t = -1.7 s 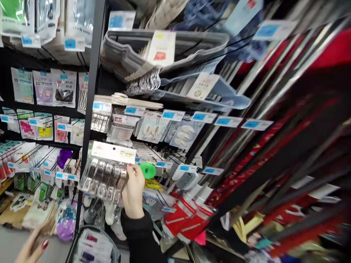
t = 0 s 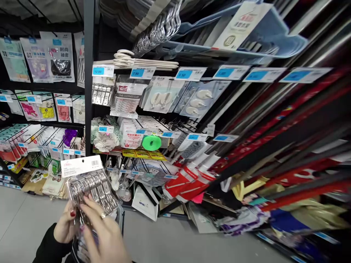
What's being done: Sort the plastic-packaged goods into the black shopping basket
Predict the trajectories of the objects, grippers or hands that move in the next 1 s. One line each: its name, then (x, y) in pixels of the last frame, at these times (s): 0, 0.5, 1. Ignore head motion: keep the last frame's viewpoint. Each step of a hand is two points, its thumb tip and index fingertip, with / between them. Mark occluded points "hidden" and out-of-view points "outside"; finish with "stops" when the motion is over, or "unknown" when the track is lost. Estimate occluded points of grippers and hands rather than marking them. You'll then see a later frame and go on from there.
pack of stainless steel clips: (89, 194) (89, 211) (92, 200)
left hand: (75, 210)/(81, 197) (66, 231)/(81, 205) (72, 202)/(84, 205)
right hand: (88, 221)/(83, 201) (112, 211)/(109, 195) (112, 205)/(110, 201)

